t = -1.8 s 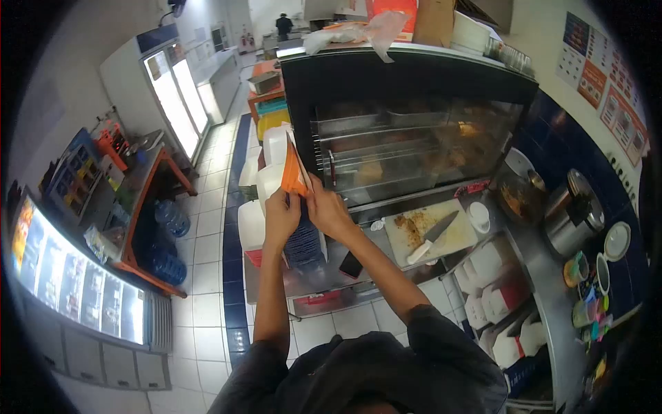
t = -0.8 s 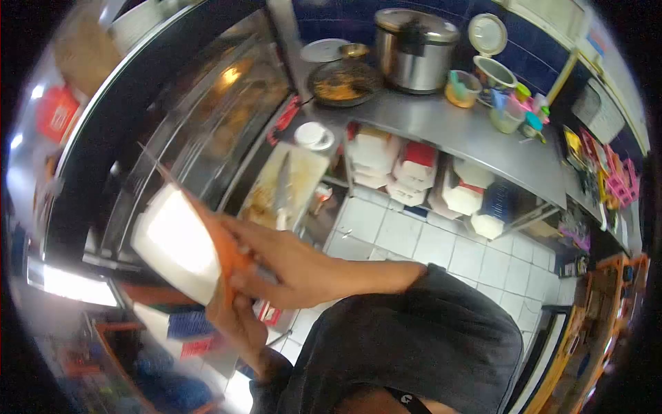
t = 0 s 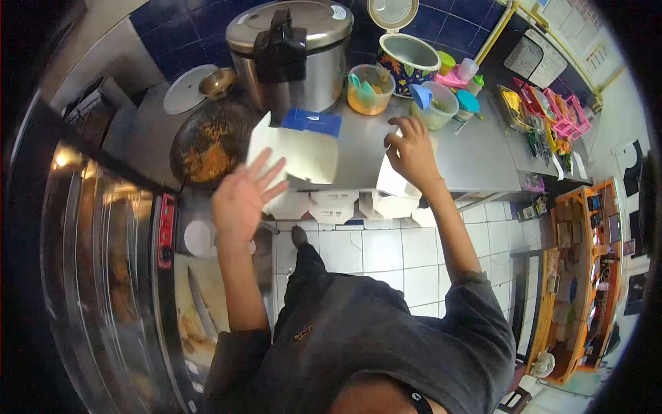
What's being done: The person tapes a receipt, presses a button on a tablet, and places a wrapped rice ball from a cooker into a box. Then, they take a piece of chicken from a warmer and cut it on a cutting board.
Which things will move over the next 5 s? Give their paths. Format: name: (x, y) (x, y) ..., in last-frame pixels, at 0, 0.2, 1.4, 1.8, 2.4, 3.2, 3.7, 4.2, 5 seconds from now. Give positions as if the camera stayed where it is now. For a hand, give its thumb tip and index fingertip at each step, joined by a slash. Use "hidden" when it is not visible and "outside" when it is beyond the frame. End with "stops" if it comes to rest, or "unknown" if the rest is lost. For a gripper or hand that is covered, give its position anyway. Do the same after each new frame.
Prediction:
orange takeaway box: (400, 172) (375, 157) (362, 141) stops
blue and white takeaway box: (298, 151) (320, 154) (305, 155) stops
large steel rice cooker lid: (290, 26) (290, 26) outside hidden hidden hidden hidden hidden (285, 24)
paper-wrapped rice ball: hidden hidden (261, 14) hidden hidden (366, 156) stops
paper-wrapped rice ball: hidden hidden (261, 69) (261, 69) (261, 69) (261, 69) hidden hidden (298, 172)
left hand: (239, 167)/(261, 159) (278, 117)/(296, 120) outside unknown
right hand: (395, 143)/(391, 140) (359, 120)/(360, 118) (324, 6)/(320, 2) unknown

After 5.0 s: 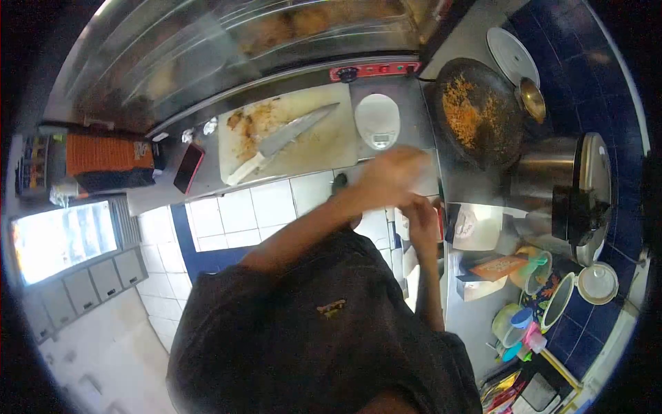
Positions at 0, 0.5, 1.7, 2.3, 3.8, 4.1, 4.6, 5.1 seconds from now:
white-handled kitchen knife: (281, 140) (281, 140) (274, 125) (292, 156) (341, 158) (273, 170) (279, 158) (278, 161)
sliding glass warmer door: (341, 26) (341, 26) (341, 26) (341, 26) (341, 26) (341, 26) outside outside
left hand: (417, 178)/(423, 158) (266, 144)/(262, 140) (240, 143)/(235, 126) (295, 197)/(287, 197) (332, 213)/(322, 208) (284, 215)/(274, 215) (282, 203)/(274, 203) (272, 206)/(266, 207)
right hand: (406, 202)/(406, 197) (276, 138)/(269, 135) (390, 122)/(373, 122) (377, 172)/(367, 173) (385, 243)/(378, 241) (398, 212)/(389, 208) (450, 8)/(460, 1) outside

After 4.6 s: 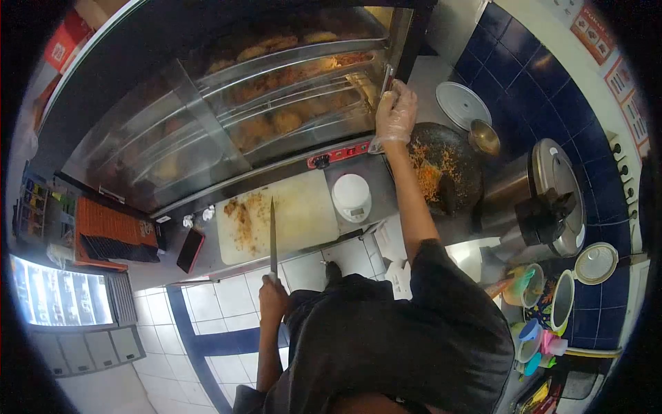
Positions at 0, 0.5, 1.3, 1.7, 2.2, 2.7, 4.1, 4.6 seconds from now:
white-handled kitchen knife: (273, 240) (272, 241) (279, 231) (272, 234) (273, 229) (260, 236) (247, 237) (247, 238)
sliding glass warmer door: (295, 91) (289, 93) (176, 135) stops
fried chicken piece: hidden hidden hidden (329, 37) (323, 35) (302, 51) (309, 201) (309, 201)
left hand: (280, 278)/(273, 279) (272, 280)/(266, 281) (278, 270)/(274, 271) (275, 272)/(269, 273) (269, 269)/(264, 269) (247, 274)/(243, 272) (239, 273)/(236, 270) (239, 276)/(235, 274)
right hand: (390, 90)/(398, 81) (366, 88)/(370, 76) (291, 10)/(292, 4) (293, 7)/(296, 3) outside (313, 32)/(326, 32) (274, 41)/(301, 34) (308, 31)/(311, 21)

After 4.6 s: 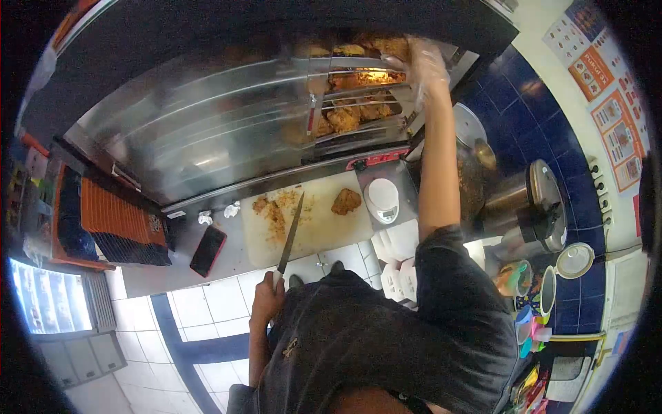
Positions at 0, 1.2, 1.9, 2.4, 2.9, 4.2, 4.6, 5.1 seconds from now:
white-handled kitchen knife: (291, 237) (307, 227) (311, 219) (313, 219) (315, 221) (322, 224) (322, 223) (326, 230)
fried chicken piece: (391, 49) (317, 223) stops
left hand: (282, 278)/(276, 276) (295, 266)/(286, 267) (299, 259)/(290, 259) (303, 256)/(293, 255) (305, 260)/(295, 259) (319, 260)/(307, 261) (318, 258)/(306, 257) (322, 270)/(309, 270)
right hand: (402, 47)/(401, 38) (328, 237)/(321, 228) (323, 233)/(320, 221) (322, 235)/(319, 224) (330, 238)/(330, 218) stops

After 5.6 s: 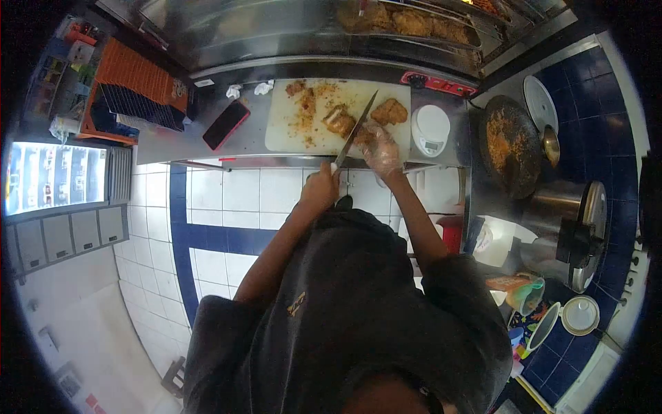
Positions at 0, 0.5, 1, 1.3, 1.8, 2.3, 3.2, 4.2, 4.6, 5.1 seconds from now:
white-handled kitchen knife: (355, 130) (284, 140) (301, 122) (324, 122) (329, 131) (329, 124) (358, 119) (371, 119) (376, 116) (379, 120)
fried chicken piece: (389, 113) (389, 113) (389, 113) (389, 113) (385, 112) (374, 122) (371, 127) stops
fried chicken piece: (345, 124) (337, 119) (455, 170) (513, 252) (499, 242) stops
left hand: (335, 171)/(324, 167) (276, 180)/(275, 186) (284, 160)/(279, 168) (298, 157)/(294, 159) (306, 163)/(298, 164) (306, 159)/(295, 156) (331, 144)/(320, 138) (342, 147)/(329, 142) (352, 141)/(340, 136) (355, 145)/(342, 140)
right hand: (361, 140)/(368, 125) (328, 129)/(329, 113) (450, 171)/(459, 165) (517, 239)/(523, 244) (396, 106)/(405, 101) (375, 139)/(377, 121) (372, 136)/(381, 114) (371, 139)/(388, 119) (374, 135)/(389, 119) (379, 136)/(390, 123)

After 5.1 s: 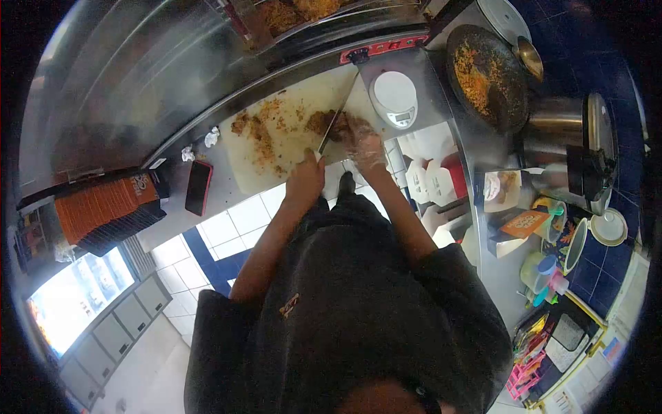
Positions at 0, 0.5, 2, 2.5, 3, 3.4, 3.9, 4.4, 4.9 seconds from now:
white-handled kitchen knife: (335, 118) (339, 121) (272, 142) (301, 133) (338, 142) (311, 117) (292, 140) (302, 128) (302, 128)
sliding glass warmer door: (181, 60) (181, 60) (181, 60) (181, 60) (181, 60) (181, 60) (181, 60) (193, 32) outside
fried chicken piece: (330, 125) (328, 123) (322, 104) (540, 254) hidden hidden hidden hidden hidden
left hand: (322, 158)/(308, 156) (324, 165)/(311, 162) (275, 188)/(271, 192) (300, 181)/(297, 179) (331, 198)/(320, 181) (293, 173)/(288, 161) (271, 179)/(262, 157) (258, 190)/(247, 178) (322, 166)/(321, 151)
right hand: (344, 133)/(348, 114) (344, 130)/(350, 115) (321, 111)/(326, 99) (540, 245)/(546, 244) (465, 214)/(448, 203) (363, 161)/(337, 165) (311, 94)/(317, 85) outside outside

